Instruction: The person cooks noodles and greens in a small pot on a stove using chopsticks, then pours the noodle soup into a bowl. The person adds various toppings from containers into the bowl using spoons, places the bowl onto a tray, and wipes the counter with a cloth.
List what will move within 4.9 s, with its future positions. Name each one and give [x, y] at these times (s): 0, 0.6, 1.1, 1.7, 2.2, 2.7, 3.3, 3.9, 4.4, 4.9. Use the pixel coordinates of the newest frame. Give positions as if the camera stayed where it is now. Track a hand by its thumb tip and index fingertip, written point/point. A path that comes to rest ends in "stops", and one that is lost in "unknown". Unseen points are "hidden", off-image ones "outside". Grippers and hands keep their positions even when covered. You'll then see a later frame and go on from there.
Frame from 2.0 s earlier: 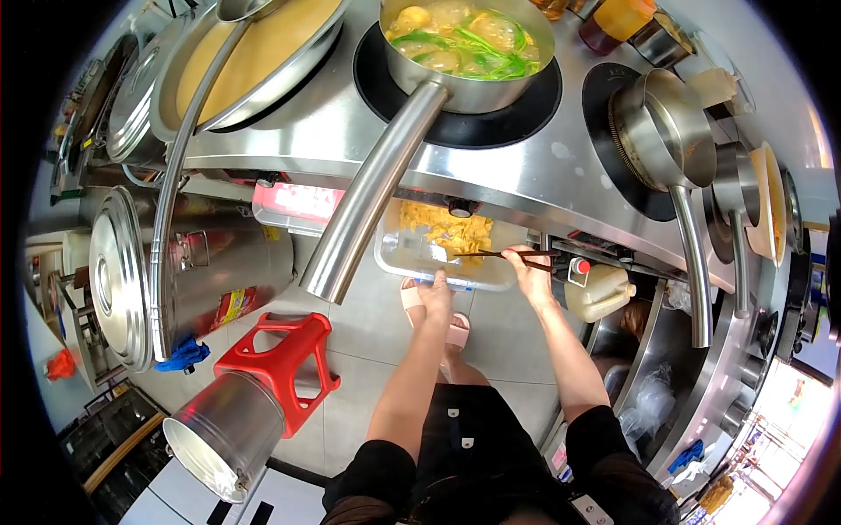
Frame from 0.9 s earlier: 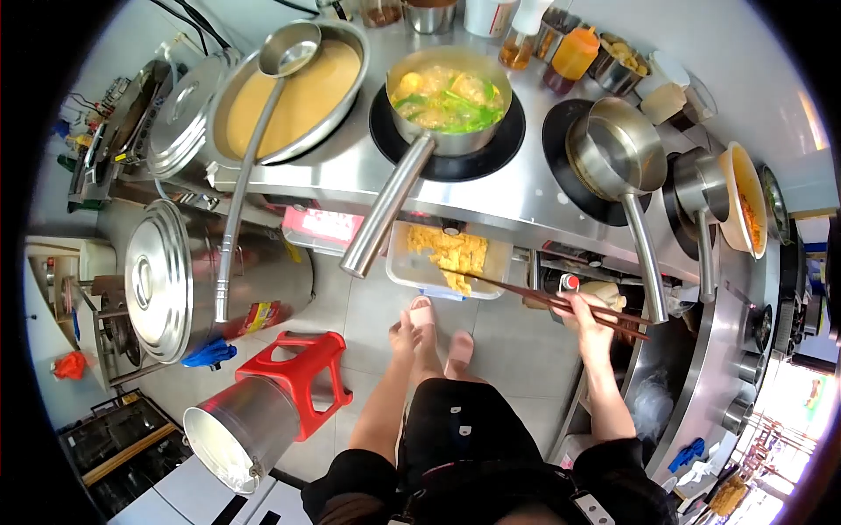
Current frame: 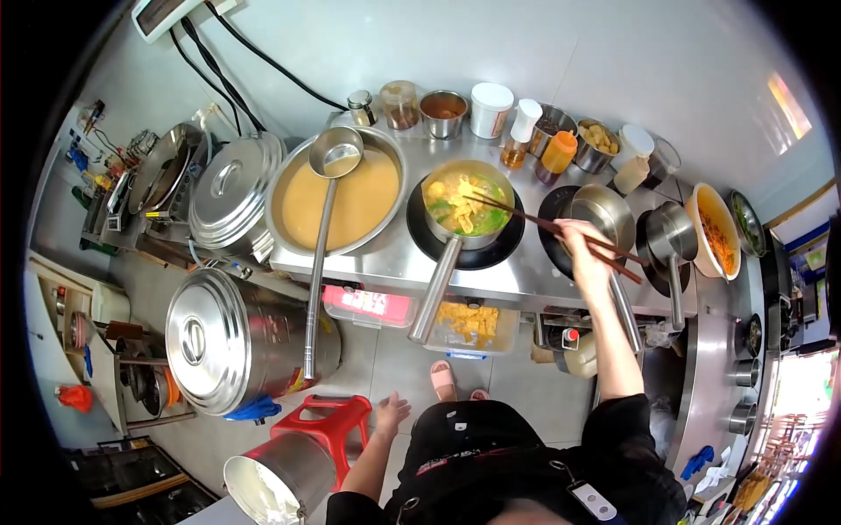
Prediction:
long brown chopsticks: [557, 231] [546, 234] [560, 206] [581, 191] [565, 208] [541, 215] [556, 209] [577, 202] [539, 202] [566, 195]
left hand: [393, 391]/[395, 397] [387, 377]/[390, 382] [397, 317]/[394, 312] [414, 316]/[403, 311] [412, 320]/[399, 314] [400, 322]/[391, 316] [391, 328]/[386, 323] stops
right hand: [568, 230]/[562, 226] [551, 235]/[548, 228] [565, 204]/[562, 202] [585, 187]/[581, 186] [565, 204]/[561, 203] [543, 219]/[540, 216] [549, 209]/[547, 207] [578, 195]/[575, 196] [542, 201]/[538, 199] [569, 193]/[564, 190]

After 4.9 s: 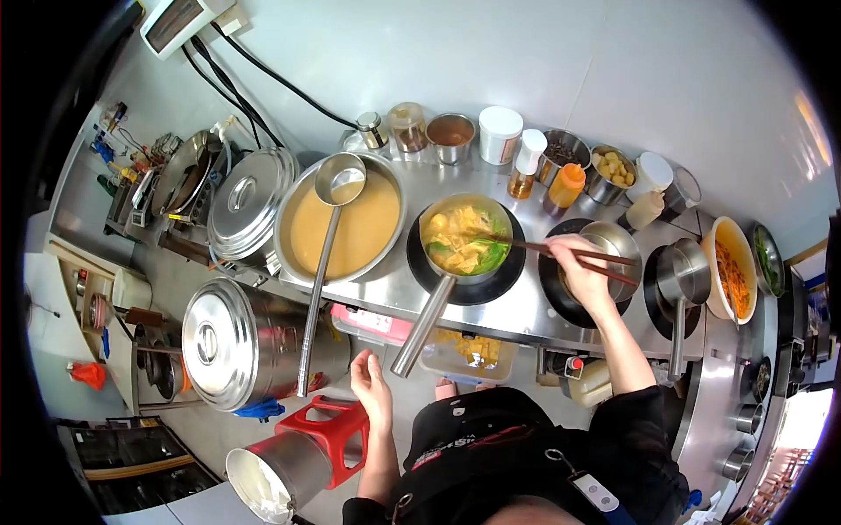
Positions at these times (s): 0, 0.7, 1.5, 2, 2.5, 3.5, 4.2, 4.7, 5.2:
long brown chopsticks: [552, 251] [536, 231] [587, 279] [571, 301] [565, 318] outside hidden outside outside
black serving bowl: hidden hidden hidden hidden hidden hidden outside [718, 493] [723, 443]
left hand: [372, 357]/[369, 352] [384, 367]/[382, 365] [442, 337]/[446, 341] [447, 332]/[445, 333] [452, 329]/[449, 329] outside outside [712, 476]/[706, 478] [713, 454]/[703, 455]
right hand: [555, 249]/[550, 244] [546, 224]/[546, 225] [623, 278]/[609, 278] [608, 309]/[598, 305] [591, 335]/[586, 326] outside outside outside outside

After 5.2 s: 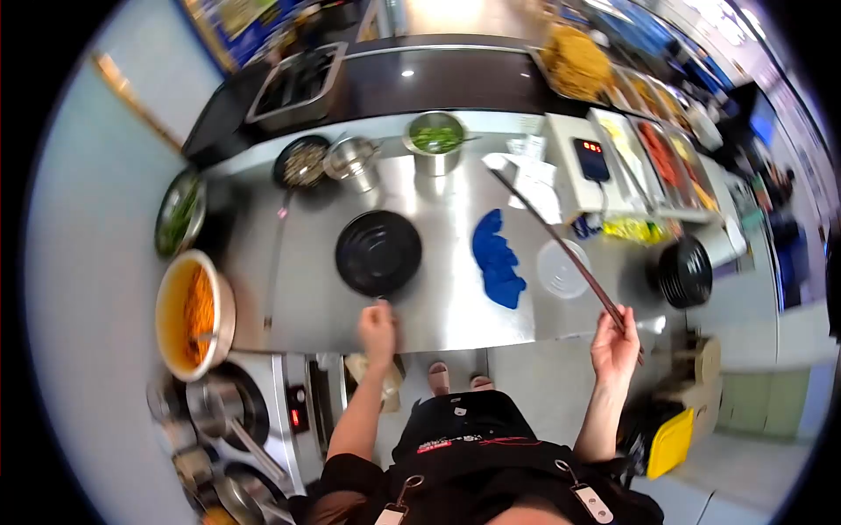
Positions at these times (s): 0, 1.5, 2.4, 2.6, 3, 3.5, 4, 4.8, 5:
long brown chopsticks: [568, 252] outside outside outside outside [454, 444] [475, 295] [483, 232] [483, 244]
long-handled steel saucepan: hidden outside outside outside outside [351, 468] [323, 304] [287, 238] [288, 232]
left hand: [381, 305]/[388, 319] outside outside outside outside outside [356, 447]/[352, 440] [294, 384]/[288, 379] [294, 378]/[286, 371]
right hand: [631, 311]/[624, 309] outside outside outside outside [489, 432]/[476, 431] [506, 282]/[493, 288] [522, 226]/[510, 229] [521, 237]/[508, 239]

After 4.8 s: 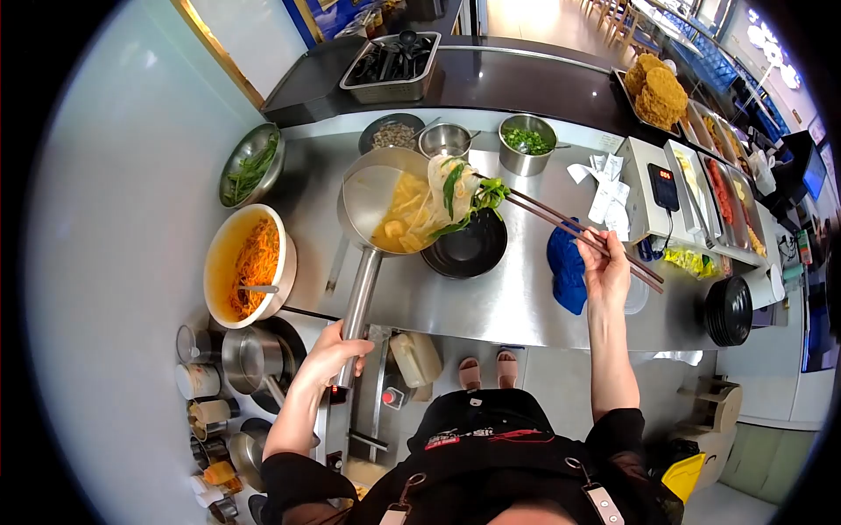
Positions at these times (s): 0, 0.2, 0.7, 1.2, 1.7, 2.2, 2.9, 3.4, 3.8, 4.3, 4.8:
long brown chopsticks: [578, 232] [575, 244] [506, 303] [589, 233] [564, 198] [541, 212] [531, 202] [559, 201] [533, 196] [573, 199] [549, 216]
long-handled steel saucepan: [392, 201] [392, 196] [407, 196] [418, 197] [419, 200] stops
left hand: [372, 346]/[365, 340] [372, 340]/[364, 332] [387, 335]/[380, 328] [401, 336]/[393, 326] [405, 341]/[396, 328] [409, 343]/[400, 329] [408, 345]/[398, 335] stops
right hand: [613, 233]/[603, 234] [609, 244]/[598, 243] [506, 304]/[497, 295] [571, 228]/[568, 225] [561, 195]/[555, 190] [532, 209]/[528, 204] [529, 196]/[522, 198] [557, 192]/[552, 195] [528, 192]/[523, 191] [568, 198]/[563, 195] [545, 214]/[541, 210]

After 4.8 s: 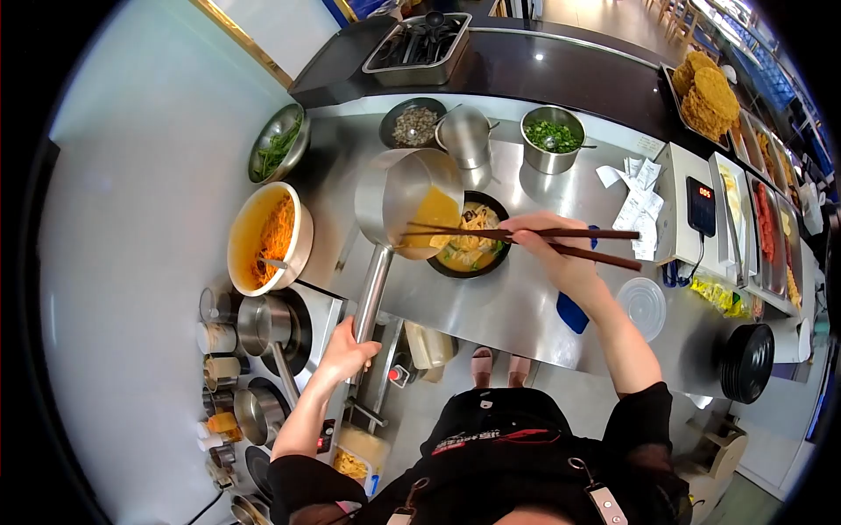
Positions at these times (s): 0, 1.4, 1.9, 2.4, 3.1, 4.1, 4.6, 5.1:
long brown chopsticks: [523, 236] [567, 235] [554, 243] [543, 226] [557, 274] [573, 256] [585, 175] [233, 454]
long-handled steel saucepan: [409, 203] [418, 201] [419, 200] [417, 197] [429, 188] [438, 195] [277, 336] [237, 499]
left hand: [378, 346]/[372, 331] [385, 345]/[377, 333] [390, 342]/[382, 333] [379, 340]/[371, 327] [374, 332]/[363, 318] [381, 338]/[368, 325] [357, 452]/[361, 437] outside
right hand: [518, 234]/[514, 229] [562, 228]/[558, 228] [548, 235]/[547, 235] [541, 225]/[539, 217] [550, 275]/[550, 266] [562, 256]/[561, 251] [677, 207]/[655, 196] [250, 475]/[241, 474]

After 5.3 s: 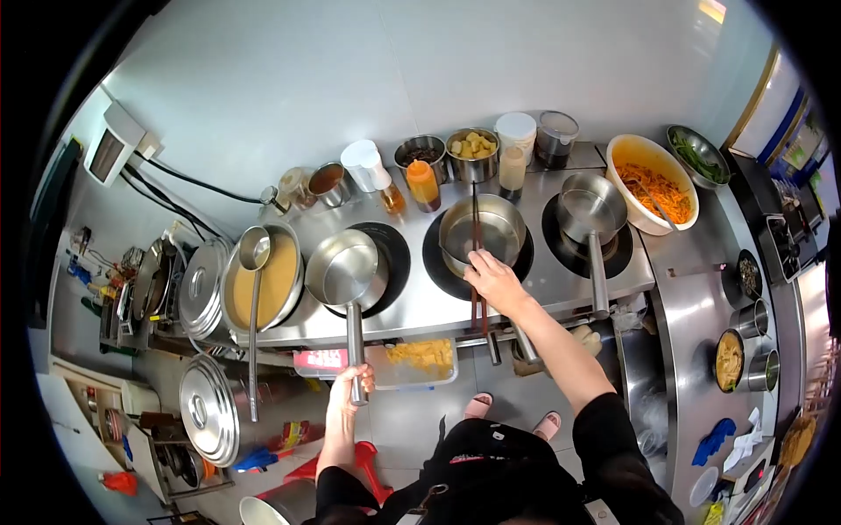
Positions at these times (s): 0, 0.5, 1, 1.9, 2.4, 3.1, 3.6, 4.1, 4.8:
long brown chopsticks: [478, 256] [468, 253] [459, 250] stops
long-handled steel saucepan: [347, 270] [361, 254] hidden hidden hidden hidden hidden hidden hidden
steel cup of chopped scallions: [763, 370] [763, 370] [763, 370] [768, 370] [754, 360] stops
small metal spoon: hidden hidden hidden hidden [761, 382] [772, 373] [761, 360] [756, 373] [764, 372]
left hand: [362, 367]/[367, 362] [334, 331]/[364, 343] [502, 412]/[498, 405] [768, 363]/[766, 356] [756, 348]/[756, 343] [754, 316]/[751, 313] [743, 299]/[739, 298] stops
right hand: [473, 281]/[473, 270] [478, 269]/[477, 256] [697, 405]/[702, 395] [776, 385]/[775, 383] [766, 381]/[762, 379] [778, 381]/[774, 378] [760, 378]/[766, 369] [765, 374]/[761, 373] [760, 379]/[764, 373]

